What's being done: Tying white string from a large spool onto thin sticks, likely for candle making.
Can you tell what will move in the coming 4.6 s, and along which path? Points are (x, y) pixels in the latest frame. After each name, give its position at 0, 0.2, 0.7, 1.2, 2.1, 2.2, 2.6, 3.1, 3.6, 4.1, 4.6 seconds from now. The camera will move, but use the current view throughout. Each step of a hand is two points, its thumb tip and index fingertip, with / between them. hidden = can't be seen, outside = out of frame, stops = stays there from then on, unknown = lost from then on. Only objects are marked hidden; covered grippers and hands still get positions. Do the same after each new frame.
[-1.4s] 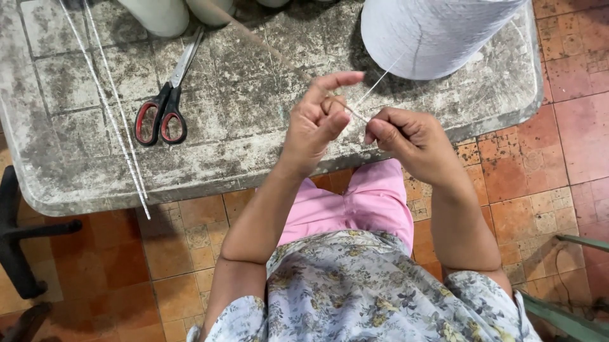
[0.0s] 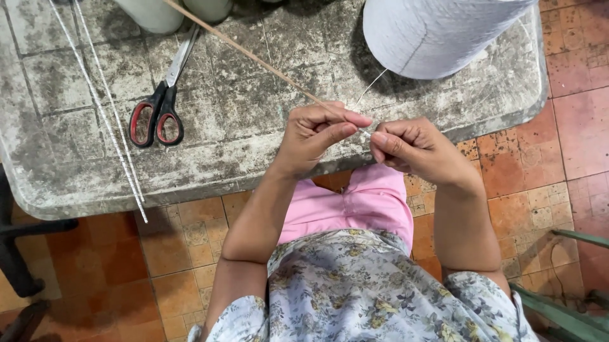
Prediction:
thin wooden stick: (284, 78) (282, 93) (337, 99) (302, 68) (299, 87) (302, 87) (310, 77) (313, 73) (313, 79) (318, 72) (303, 83)
white string: (369, 88) (370, 89) (374, 89) (384, 80) (375, 87) (376, 88) (375, 91) (376, 90) (378, 89) (390, 83) (385, 91)
left hand: (363, 124)/(369, 113) (363, 119)/(361, 110) (358, 114)/(361, 111) (345, 101)/(346, 102) (349, 101)/(347, 105) (349, 101)/(349, 104) (354, 108)/(356, 105) (361, 109)/(359, 109) (361, 114)/(360, 112) (356, 102)/(355, 101) (358, 106)/(355, 103)
right hand: (374, 133)/(378, 162) (361, 131)/(369, 127) (366, 124)/(363, 127) (352, 118)/(368, 92) (360, 104)/(360, 105) (363, 104)/(365, 105) (365, 114)/(357, 128) (359, 129)/(362, 116) (367, 117)/(368, 123) (362, 118)/(361, 106) (362, 109)/(363, 109)

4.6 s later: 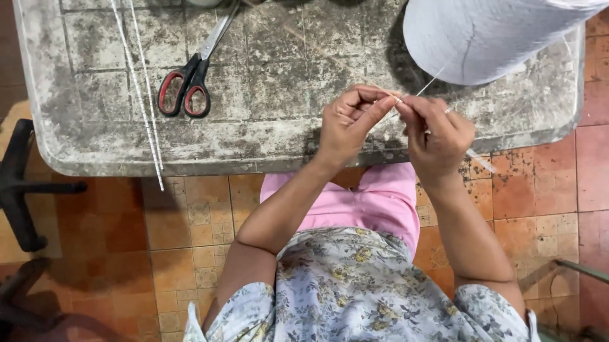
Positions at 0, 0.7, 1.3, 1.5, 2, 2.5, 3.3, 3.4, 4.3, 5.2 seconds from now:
thin wooden stick: (344, 68) (359, 68) (350, 70) (348, 75) (361, 67) (345, 72) (357, 77) (357, 70) (367, 67) (363, 65)
white string: (426, 86) (434, 87) (436, 82) (433, 87) (432, 90) (449, 89) (428, 84) (426, 81) (419, 80) (415, 81)
left hand: (398, 97)/(393, 95) (394, 99)/(402, 96) (398, 103)/(402, 96) (395, 99)/(398, 94) (399, 107)/(403, 104) (388, 95)/(384, 100) (398, 108)/(400, 103) (399, 106)/(399, 101) (402, 108)/(404, 105) (390, 117)/(390, 112)
right hand: (399, 102)/(400, 102) (401, 107)/(395, 114) (390, 119)/(398, 107) (401, 105)/(402, 106) (408, 111)/(402, 131) (397, 102)/(393, 101) (408, 107)/(396, 121) (407, 107)/(395, 121) (403, 115)/(402, 135) (399, 120)/(394, 129)

